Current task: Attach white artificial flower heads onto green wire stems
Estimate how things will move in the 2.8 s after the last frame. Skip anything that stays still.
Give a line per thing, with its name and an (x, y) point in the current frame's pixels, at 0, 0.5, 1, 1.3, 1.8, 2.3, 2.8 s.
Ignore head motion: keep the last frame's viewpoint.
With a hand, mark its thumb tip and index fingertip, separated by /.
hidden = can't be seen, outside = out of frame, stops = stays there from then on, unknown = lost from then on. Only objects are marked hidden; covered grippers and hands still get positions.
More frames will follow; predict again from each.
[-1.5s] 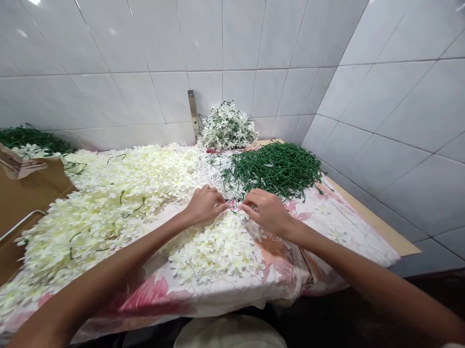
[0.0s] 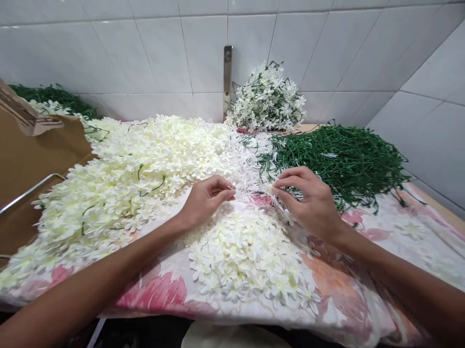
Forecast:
white artificial flower head: (270, 189) (259, 208) (255, 214) (253, 216) (253, 212) (257, 215) (261, 210)
thin white plastic stamen: (234, 190) (241, 204) (245, 214) (247, 214) hidden hidden hidden
left hand: (237, 192)/(232, 191) (252, 210)/(243, 208) (249, 219)/(248, 218) (248, 219)/(248, 218) (247, 222)/(246, 223) (249, 222)/(248, 228) (248, 218)/(248, 221)
right hand: (274, 189)/(272, 192) (266, 208)/(267, 210) (259, 218)/(257, 220) (258, 222)/(254, 222) (260, 216)/(258, 221) (263, 214)/(261, 220) (267, 208)/(264, 210)

